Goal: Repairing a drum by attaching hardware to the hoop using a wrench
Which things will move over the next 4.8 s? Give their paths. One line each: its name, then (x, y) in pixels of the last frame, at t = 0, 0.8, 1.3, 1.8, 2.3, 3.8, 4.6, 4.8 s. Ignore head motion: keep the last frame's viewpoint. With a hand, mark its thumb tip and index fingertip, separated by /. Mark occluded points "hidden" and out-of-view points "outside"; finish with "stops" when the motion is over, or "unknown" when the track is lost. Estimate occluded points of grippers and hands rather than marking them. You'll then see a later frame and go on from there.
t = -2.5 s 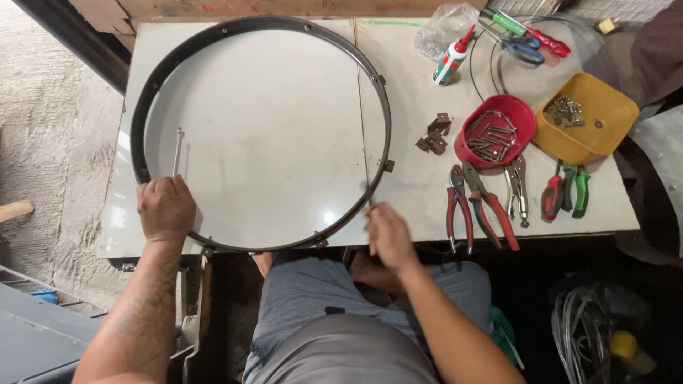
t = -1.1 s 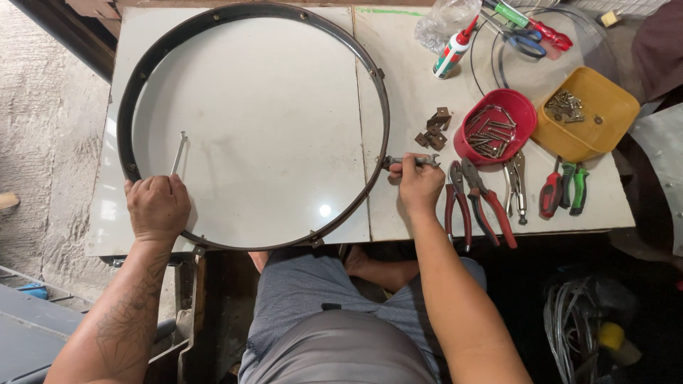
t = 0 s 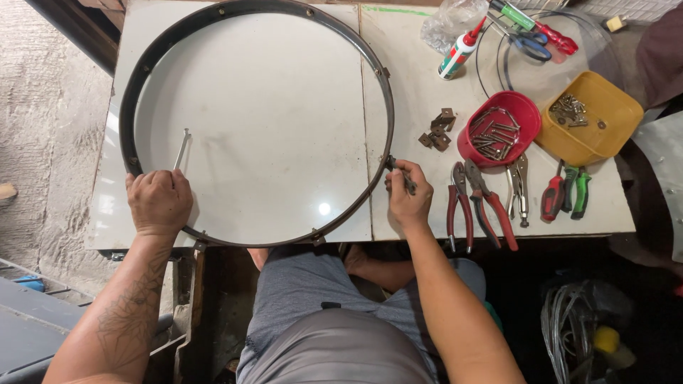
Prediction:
long silver wrench: (180, 155) (181, 156) (213, 145) (360, 147) (380, 146) (355, 177) (363, 150) (366, 142)
short steel wrench: (404, 177) (384, 184) (379, 185) stops
left hand: (174, 172)/(171, 188) (176, 172)/(171, 188) (206, 163)/(202, 175) (361, 141)/(346, 149) (387, 129)/(376, 136) (343, 188)/(334, 194) (354, 147)/(346, 154) (367, 137)/(355, 144)
right hand: (399, 171)/(395, 166) (373, 182)/(388, 167) (355, 190)/(384, 168) (363, 187)/(383, 166) stops

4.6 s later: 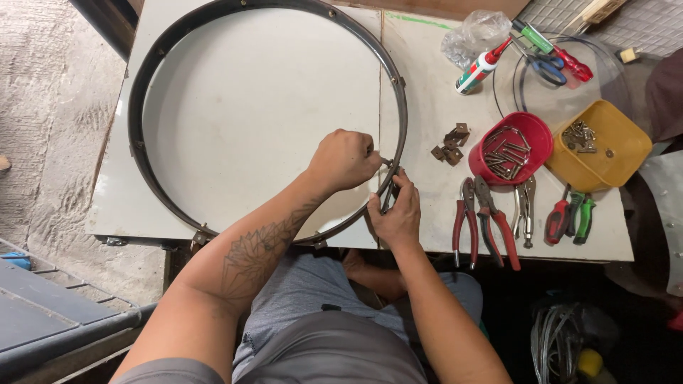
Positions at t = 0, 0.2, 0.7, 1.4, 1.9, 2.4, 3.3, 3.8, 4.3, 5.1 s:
long silver wrench: (379, 160) (383, 152) (379, 177) (358, 170) (378, 160) (373, 182) (383, 155) (402, 147) (386, 168) (374, 167)
left hand: (370, 157)/(362, 162) (385, 147)/(371, 153) (377, 184)/(362, 189) (346, 178)/(336, 182) (371, 163)/(364, 165) (359, 194)/(352, 195) (376, 159)/(370, 162) (404, 135)/(396, 141) (387, 170)/(373, 173) (368, 171)/(358, 174)

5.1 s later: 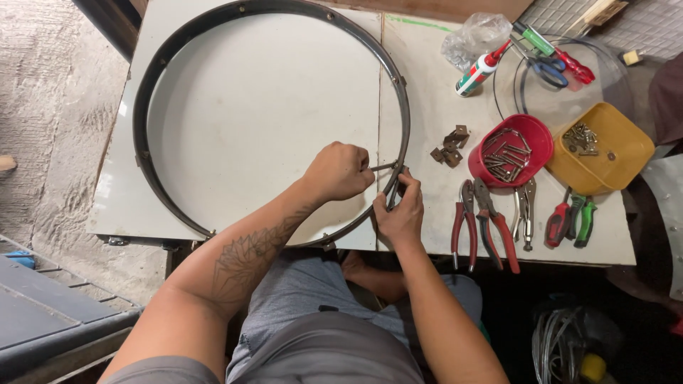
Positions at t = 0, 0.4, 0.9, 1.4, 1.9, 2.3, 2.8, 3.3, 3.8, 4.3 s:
long silver wrench: (374, 169) (390, 152) (403, 151) (372, 183) (371, 186) (371, 179) (391, 157) (373, 187) (369, 189) (385, 162)
left hand: (367, 172)/(358, 176) (393, 155)/(381, 159) (411, 139)/(399, 144) (364, 192)/(353, 194) (355, 197)/(349, 204) (364, 186)/(350, 190) (391, 160)/(381, 161) (366, 198)/(354, 200) (356, 203)/(342, 207) (385, 160)/(369, 165)

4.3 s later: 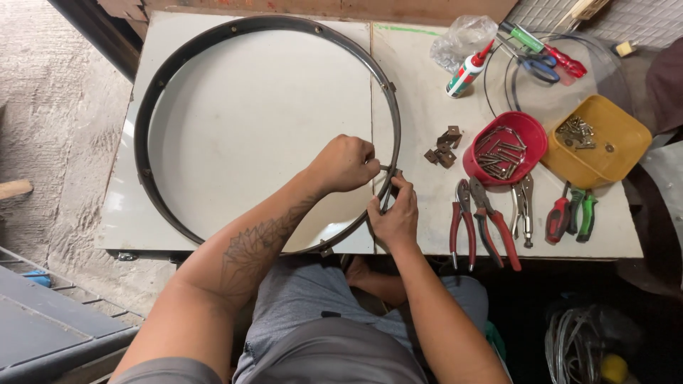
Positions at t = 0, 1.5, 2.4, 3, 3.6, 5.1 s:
black drum hoop: (267, 137) (270, 156) (276, 151) (275, 150) (273, 148) (270, 146)
long silver wrench: (376, 166) (365, 197) (385, 177) (375, 193) (366, 197) (371, 174)
left hand: (375, 164)/(361, 170) (352, 209)/(342, 213) (382, 180)/(365, 188) (368, 204)/(348, 214) (355, 208)/(341, 213) (363, 174)/(348, 183)

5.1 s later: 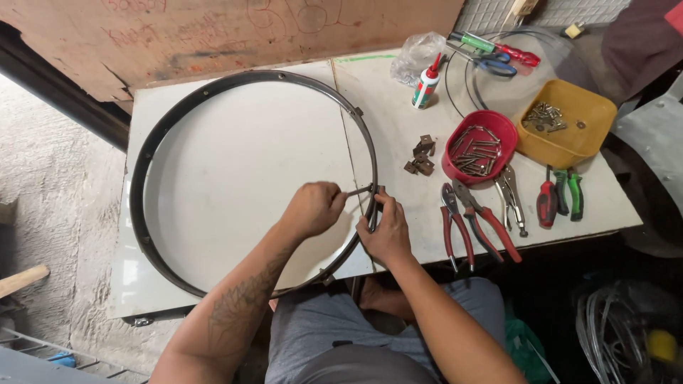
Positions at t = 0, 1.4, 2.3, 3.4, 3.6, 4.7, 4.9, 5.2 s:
long silver wrench: (351, 193) (361, 194) (358, 211) (352, 227) (361, 233) (240, 247) stops
short steel wrench: (374, 213) (374, 214) (374, 215) (412, 214) (417, 218) (395, 197) (388, 195) (387, 191)
left hand: (344, 195)/(332, 206) (359, 195)/(348, 210) (357, 226)/(344, 232) (343, 247)/(338, 253) (349, 254)/(342, 258) (218, 258)/(213, 270) (222, 259)/(215, 272) (223, 262)/(218, 276)
right hand: (363, 221)/(377, 201) (364, 222)/(378, 200) (364, 221)/(378, 200) (407, 211)/(407, 196) (411, 215)/(409, 203) (399, 192)/(388, 186) (388, 188)/(377, 185) (384, 182)/(376, 181)

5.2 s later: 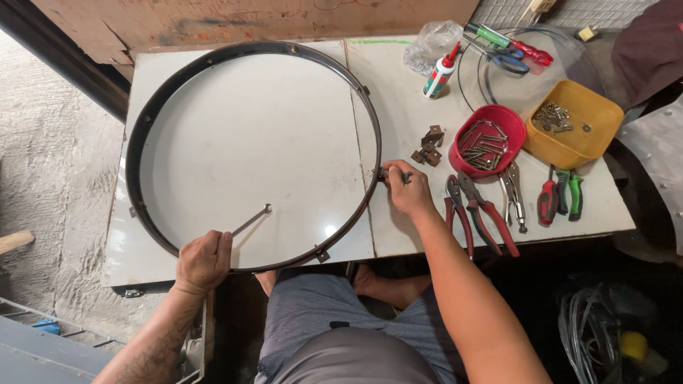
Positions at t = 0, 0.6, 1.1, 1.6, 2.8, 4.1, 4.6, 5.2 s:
long silver wrench: (246, 224) (252, 229) (252, 227) (248, 222) (379, 156) (360, 197) (351, 174) (376, 156)
short steel wrench: (396, 176) (402, 177) (396, 182) (384, 198) stops
left hand: (226, 235)/(220, 248) (230, 241)/(223, 256) (232, 238)/(225, 252) (229, 231)/(223, 246) (389, 139)/(374, 148) (347, 211)/(345, 211) (346, 172)/(337, 175) (373, 139)/(364, 143)
right hand: (394, 167)/(384, 165) (393, 167)/(386, 166) (387, 177)/(387, 168) (379, 190)/(382, 180) stops

